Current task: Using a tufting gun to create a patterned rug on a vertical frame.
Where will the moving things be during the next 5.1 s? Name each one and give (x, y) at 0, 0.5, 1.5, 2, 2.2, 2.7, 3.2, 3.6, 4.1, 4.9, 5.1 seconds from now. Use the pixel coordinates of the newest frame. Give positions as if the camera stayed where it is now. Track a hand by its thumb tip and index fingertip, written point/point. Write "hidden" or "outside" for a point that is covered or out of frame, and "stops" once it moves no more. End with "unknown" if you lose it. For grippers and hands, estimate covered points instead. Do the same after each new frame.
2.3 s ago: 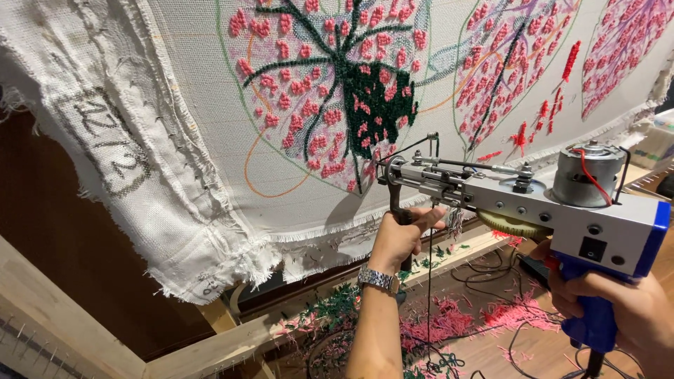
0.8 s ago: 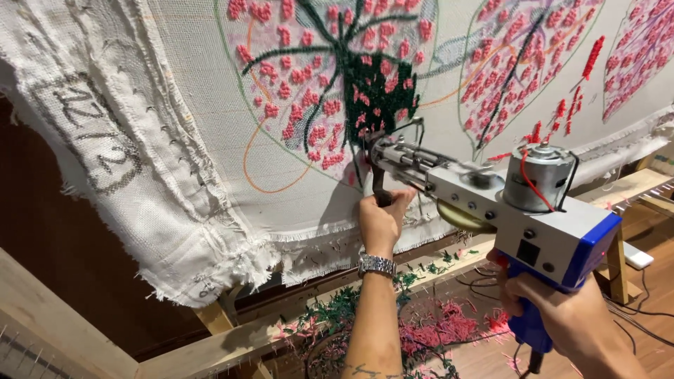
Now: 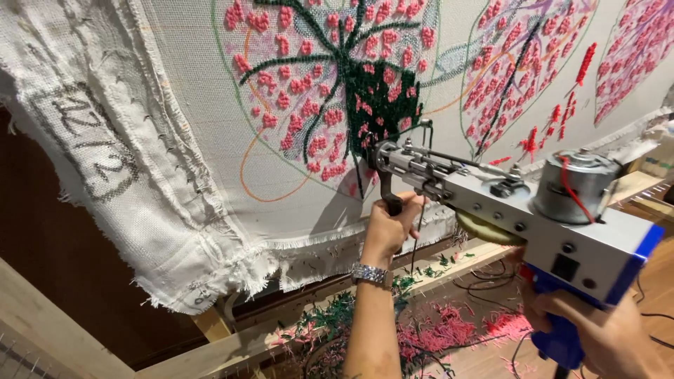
blue and silver tufting gun: (532, 223) (594, 233) (563, 223) (493, 214) (484, 219) (487, 226) (490, 219) (492, 217) (521, 214) (620, 169) (608, 159)
left hand: (420, 201)/(423, 196) (454, 224)/(458, 225) (447, 242)/(444, 238) (420, 203)/(415, 203) (414, 204)/(410, 203) (410, 202)/(403, 200) (407, 199)/(408, 201) (411, 193)/(411, 192) (426, 198)/(426, 198) (490, 180)/(492, 185) (436, 167)/(422, 177)
right hand: (536, 306)/(525, 265) (618, 325)/(581, 285) (585, 306)/(558, 276) (500, 286)/(495, 269) (487, 288)/(484, 271) (488, 292)/(477, 275) (492, 287)/(480, 273) (494, 286)/(486, 270) (528, 292)/(517, 262) (646, 261)/(588, 229) (643, 256)/(592, 225)

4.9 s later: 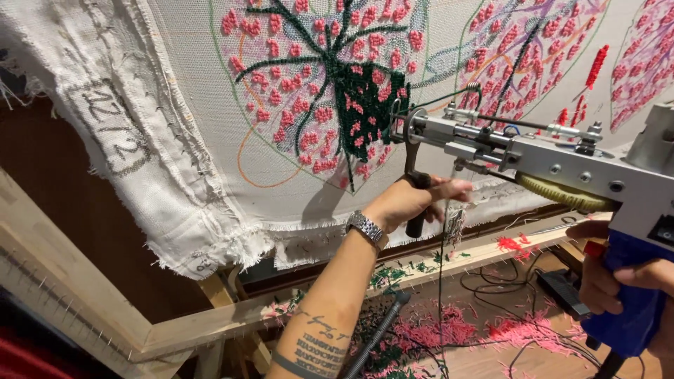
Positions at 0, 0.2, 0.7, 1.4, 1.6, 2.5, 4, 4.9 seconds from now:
blue and silver tufting gun: (600, 179) (605, 170) (615, 172) (614, 193) (621, 188) (630, 187) (560, 209) (513, 210)
left hand: (459, 182)/(470, 188) (415, 168)/(406, 177) (367, 157)/(356, 160) (384, 174)/(366, 152) (384, 186)/(377, 142) (403, 129)/(369, 44) (453, 229)/(455, 232) (443, 211)/(441, 209)
right hand: (628, 277)/(579, 242) (632, 274)/(587, 238) (643, 271)/(585, 234) (645, 291)/(594, 253) (652, 287)/(601, 251) (651, 283)/(614, 254) (590, 294)/(567, 257) (525, 283)/(519, 254)

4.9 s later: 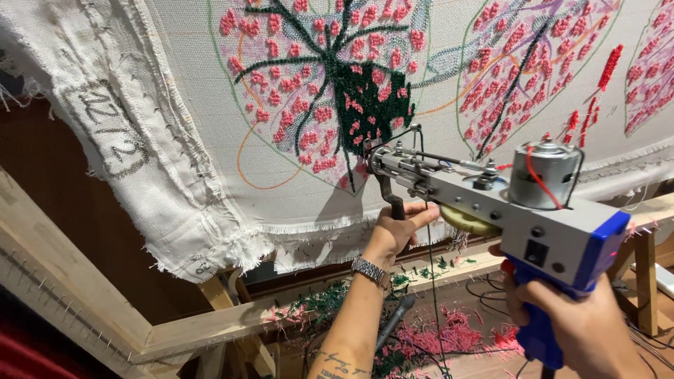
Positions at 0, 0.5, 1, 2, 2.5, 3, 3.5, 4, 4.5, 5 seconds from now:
blue and silver tufting gun: (508, 213) (494, 218) (519, 231) (519, 216) (458, 226) (471, 223) (475, 223) (541, 226) (565, 221) (546, 217)
left hand: (437, 212)/(436, 209) (419, 211)/(418, 209) (437, 218)/(432, 217) (435, 219)/(432, 218) (388, 207)/(393, 204) (383, 194)/(372, 214) (387, 192)/(377, 209) (419, 222)/(444, 208) (442, 220)/(452, 223) (443, 232)/(445, 235)
right hand: (518, 288)/(513, 258) (484, 283)/(485, 274) (516, 290)/(516, 280) (517, 288)/(516, 269) (460, 290)/(468, 273) (459, 285)/(461, 280) (466, 288)/(471, 279) (551, 308)/(551, 285) (574, 312)/(558, 276) (555, 305)/(540, 270)

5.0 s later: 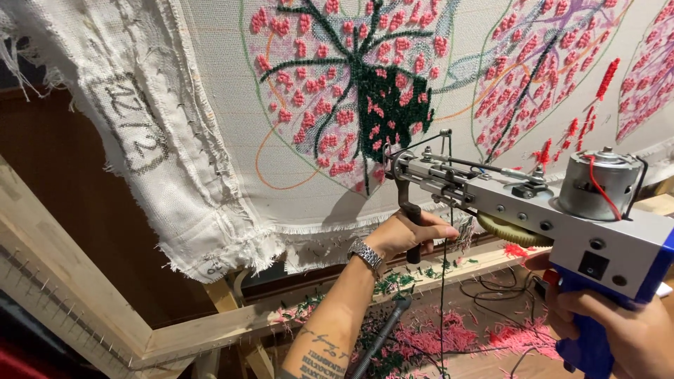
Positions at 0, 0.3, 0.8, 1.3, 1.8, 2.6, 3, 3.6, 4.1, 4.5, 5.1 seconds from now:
blue and silver tufting gun: (553, 219) (551, 220) (512, 224) (469, 230) (477, 228) (481, 228) (531, 231) (587, 225) (558, 218) (533, 205) (495, 217)
left hand: (453, 233)/(454, 235) (452, 229)/(453, 233) (441, 210)/(442, 213) (405, 198)/(392, 212) (400, 195)/(382, 218) (401, 191)/(385, 212) (425, 200)/(429, 204) (465, 227)/(468, 229) (457, 227)/(458, 231) (451, 210)/(450, 215) (424, 199)/(425, 194)
right hand: (563, 301)/(546, 268) (559, 302)/(541, 266) (510, 294)/(508, 271) (466, 289)/(476, 286) (465, 289)/(463, 276) (472, 290)/(472, 278) (531, 302)/(525, 277) (595, 313)/(575, 280) (568, 297)/(554, 269) (541, 284)/(540, 257) (494, 286)/(500, 280)

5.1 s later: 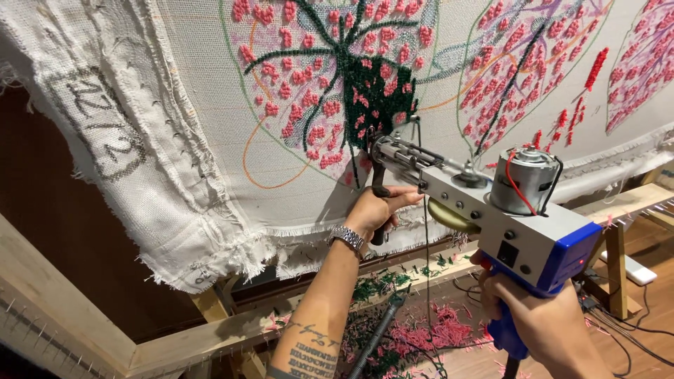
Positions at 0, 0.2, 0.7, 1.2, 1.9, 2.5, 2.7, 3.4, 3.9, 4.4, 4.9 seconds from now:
blue and silver tufting gun: (489, 213) (489, 210) (514, 207) (587, 215) (555, 207) (505, 196) (506, 197) (536, 197) (580, 206) (557, 202) (526, 197)
left hand: (416, 197)/(417, 192) (417, 194)/(414, 192) (423, 189)/(425, 185) (461, 216)/(470, 218) (455, 225)/(452, 232) (439, 198)/(441, 201) (437, 194)/(438, 195) (444, 199)/(450, 192) (461, 215)/(466, 217) (457, 222)/(457, 222) (446, 200)/(448, 207)
right hand: (491, 282)/(496, 276) (490, 279)/(494, 275) (514, 283)/(508, 252) (596, 302)/(570, 269) (570, 288)/(551, 256) (519, 270)/(509, 238) (516, 269)/(504, 240) (545, 275)/(528, 237) (595, 286)/(562, 253) (574, 283)/(546, 245) (539, 276)/(526, 245)

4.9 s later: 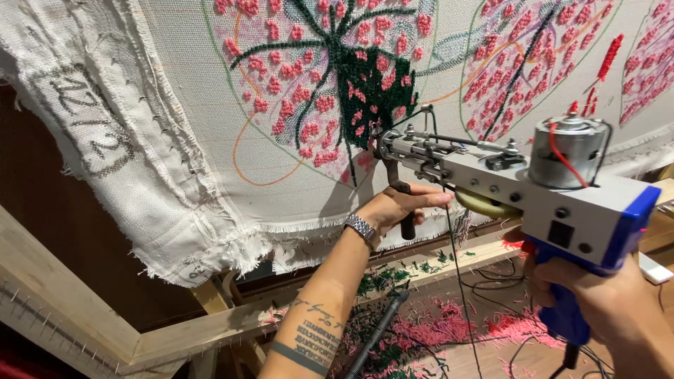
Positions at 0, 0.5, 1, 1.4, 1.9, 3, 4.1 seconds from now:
blue and silver tufting gun: (529, 195) (516, 191) (551, 200) (603, 196) (581, 203) (502, 213) (576, 206)
left hand: (446, 197)/(449, 204) (439, 188)/(444, 186) (447, 199)/(459, 188) (461, 188)/(479, 195) (466, 223)/(472, 228) (433, 197)/(434, 204) (455, 197)/(470, 198)
right hand: (539, 277)/(527, 244) (521, 268)/(514, 241) (556, 281)/(543, 243) (613, 280)/(578, 248) (599, 287)/(573, 258) (509, 279)/(507, 269) (586, 289)/(564, 248)

